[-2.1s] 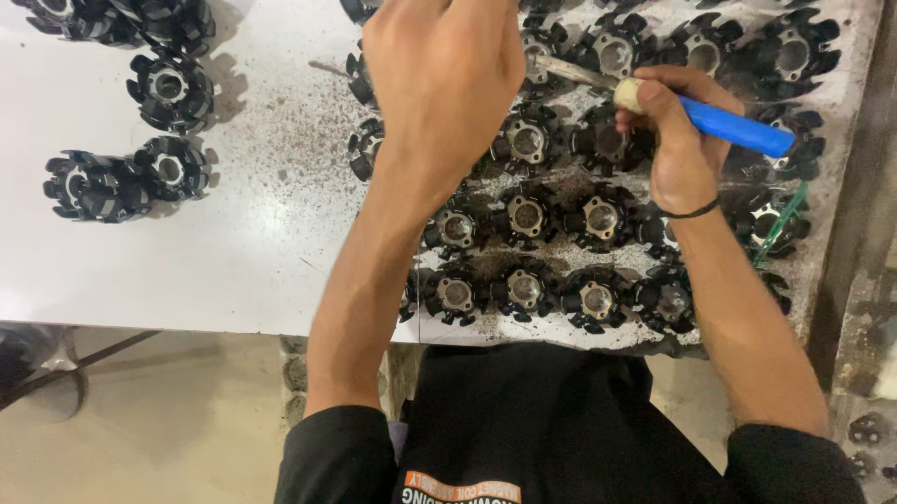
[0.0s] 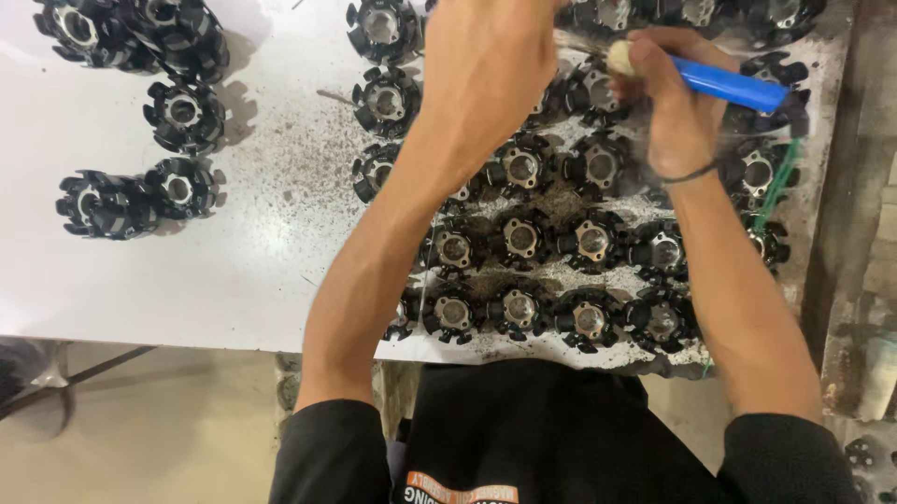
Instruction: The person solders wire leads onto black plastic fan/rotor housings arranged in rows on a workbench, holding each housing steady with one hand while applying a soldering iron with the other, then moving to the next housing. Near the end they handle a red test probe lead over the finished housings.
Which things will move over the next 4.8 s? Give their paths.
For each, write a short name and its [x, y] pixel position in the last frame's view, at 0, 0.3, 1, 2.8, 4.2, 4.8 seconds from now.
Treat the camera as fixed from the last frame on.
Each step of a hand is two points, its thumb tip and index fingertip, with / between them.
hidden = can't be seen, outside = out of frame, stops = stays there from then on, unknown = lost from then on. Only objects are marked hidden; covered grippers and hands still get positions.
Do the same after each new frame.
blue-handled soldering iron: [670, 70] [649, 54] [656, 46] [734, 56] [735, 64] [753, 115]
thin silver solder wire: [425, 273] [425, 266] [424, 253] [434, 247] hidden [409, 343]
right hand: [645, 49]/[634, 44] [623, 35]/[617, 22] [628, 27]/[618, 22] [713, 34]/[703, 27] [712, 39]/[701, 32] [729, 92]/[716, 81]

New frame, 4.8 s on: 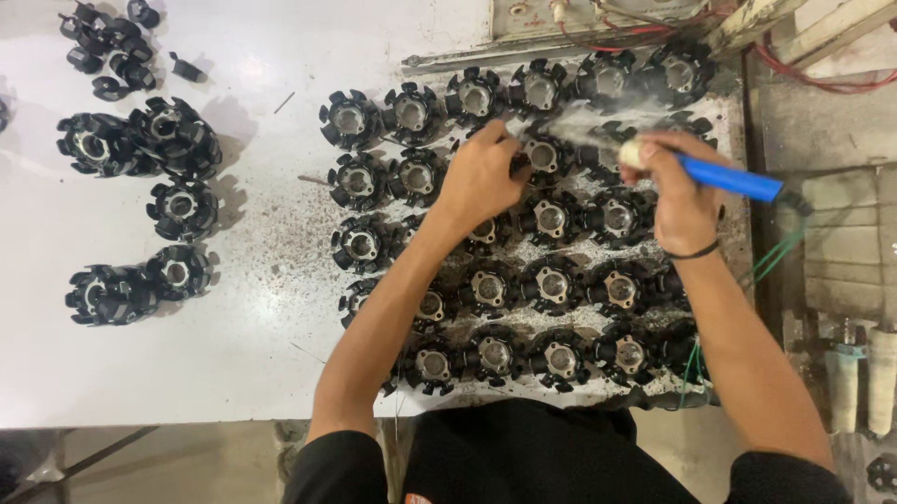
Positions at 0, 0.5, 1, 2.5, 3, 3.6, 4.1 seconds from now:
blue-handled soldering iron: [676, 165] [655, 198] [669, 186] [667, 270] [673, 260] [675, 258] [735, 271]
left hand: [519, 160]/[515, 147] [516, 167]/[524, 157] [518, 164]/[525, 160] [523, 233]/[530, 224] [526, 231]/[535, 224] [523, 234]/[532, 222] [522, 236]/[522, 227]
right hand: [651, 148]/[640, 139] [632, 185]/[622, 174] [639, 174]/[629, 165] [647, 257]/[638, 244] [649, 245]/[638, 233] [654, 244]/[644, 232] [700, 261]/[685, 249]

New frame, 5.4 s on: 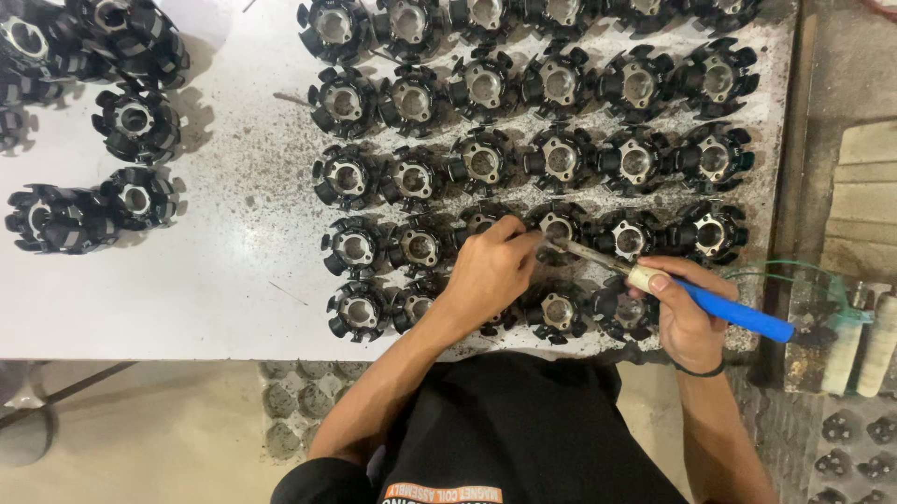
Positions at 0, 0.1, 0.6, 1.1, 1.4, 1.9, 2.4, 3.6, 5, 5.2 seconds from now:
blue-handled soldering iron: [676, 288] [682, 286] [680, 289] [751, 297] [695, 382] [672, 383] [667, 383] [725, 362] [710, 427] [711, 426]
thin silver solder wire: [544, 245] [544, 244] hidden hidden hidden [421, 362] [422, 362] hidden [604, 316] [606, 321]
left hand: [527, 254]/[540, 236] [528, 255]/[539, 236] [526, 255]/[536, 238] [524, 252]/[527, 239] [524, 328]/[537, 308] [531, 339]/[535, 324] [527, 342]/[536, 322] [498, 328]/[516, 308] [578, 334]/[601, 313] [582, 336]/[600, 317]
right hand: [659, 278]/[649, 262] [662, 277]/[651, 261] [667, 278]/[655, 263] [734, 294]/[710, 274] [672, 373]/[664, 352] [646, 369]/[638, 352] [644, 370]/[637, 354] [702, 347]/[692, 330] [694, 411]/[688, 392] [694, 409]/[685, 388]

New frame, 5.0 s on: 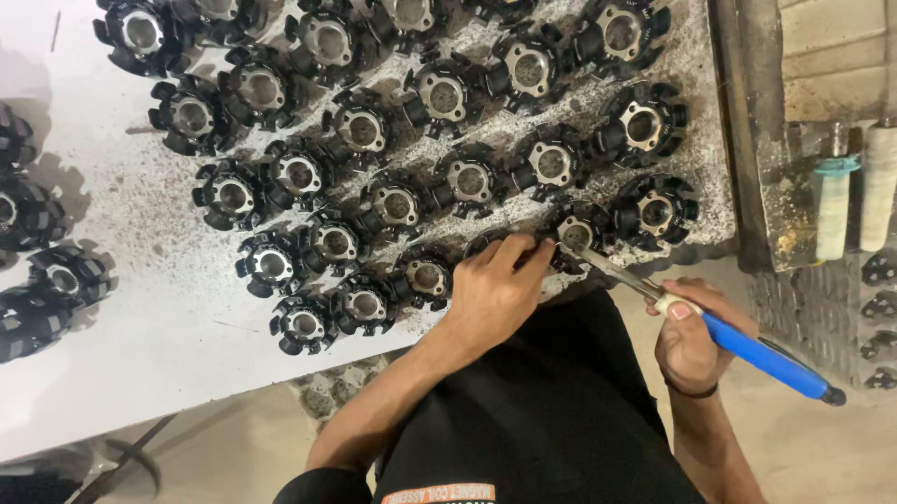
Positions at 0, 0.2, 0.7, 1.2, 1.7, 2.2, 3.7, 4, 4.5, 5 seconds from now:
blue-handled soldering iron: [704, 322] [704, 321] [700, 315] [712, 309] [763, 303] [694, 218] [711, 193] [697, 102] [679, 107] [686, 102]
thin silver solder wire: [556, 242] [560, 247] hidden hidden hidden [536, 175] hidden hidden [517, 79] hidden
left hand: [536, 269]/[550, 241] [541, 270]/[552, 245] [545, 270]/[556, 248] [540, 267]/[552, 244] [539, 271]/[555, 239] [508, 200]/[528, 169] [526, 188]/[531, 169] [504, 118]/[537, 84] [492, 95]/[506, 77] [492, 89]/[506, 79]
right hand: [683, 311]/[675, 291] [682, 308]/[670, 288] [684, 301]/[668, 286] [691, 300]/[677, 286] [745, 287]/[739, 273] [668, 202]/[657, 194] [694, 181]/[678, 179] [665, 84]/[655, 80] [650, 86]/[639, 82] [653, 84]/[640, 79]

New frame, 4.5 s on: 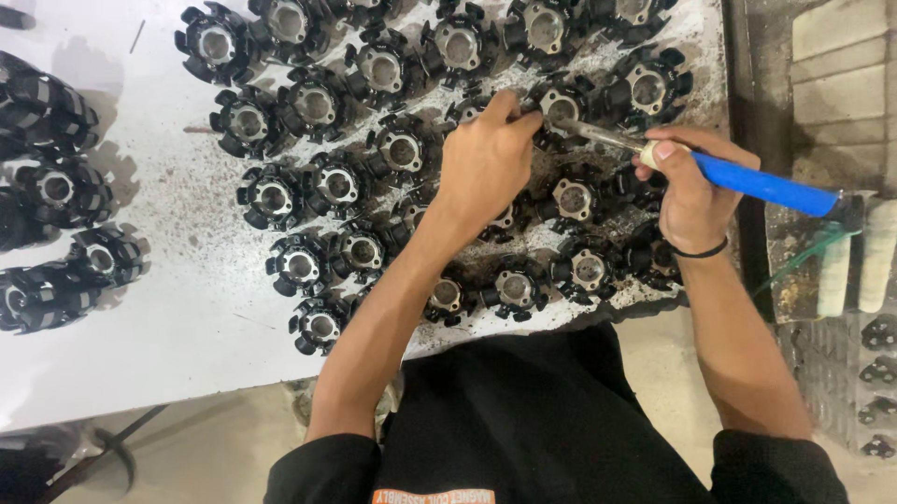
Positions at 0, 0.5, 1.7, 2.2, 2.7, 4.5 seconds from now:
blue-handled soldering iron: [694, 164] [701, 161] [683, 78] [673, 72] [680, 70] outside
thin silver solder wire: [547, 123] hidden [408, 305] [395, 334] [394, 343] hidden
left hand: [522, 135]/[537, 120] [523, 129]/[536, 122] outside [509, 32]/[518, 29] [511, 30]/[517, 27] unknown
right hand: [668, 142]/[659, 138] [672, 142]/[659, 135] [654, 48]/[640, 44] [647, 49]/[634, 40] [650, 43]/[636, 42] outside

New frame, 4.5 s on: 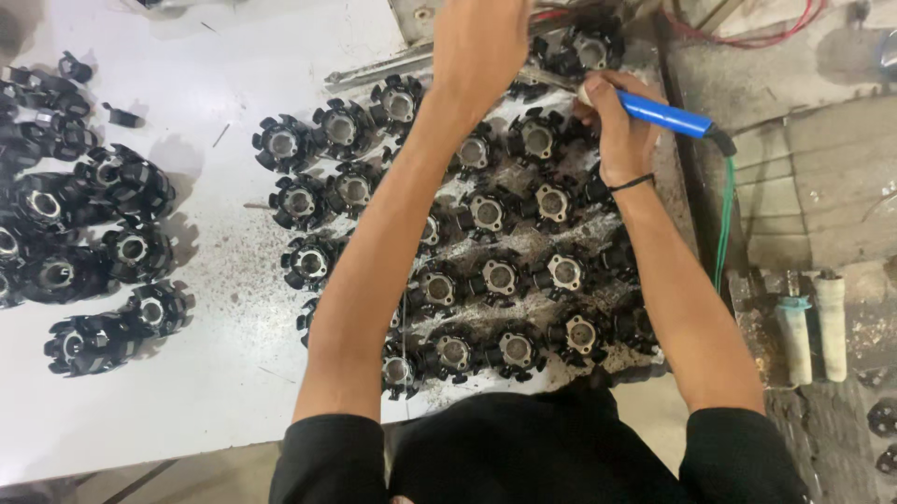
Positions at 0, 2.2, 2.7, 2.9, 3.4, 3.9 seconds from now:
blue-handled soldering iron: [621, 102] [687, 123] [677, 120] [678, 119] [683, 119] [687, 119]
thin silver solder wire: hidden [432, 293] [427, 312] [428, 313] [432, 316] [440, 310]
right hand: [596, 79]/[589, 77] [676, 88]/[668, 88] [661, 93]/[654, 92] stops

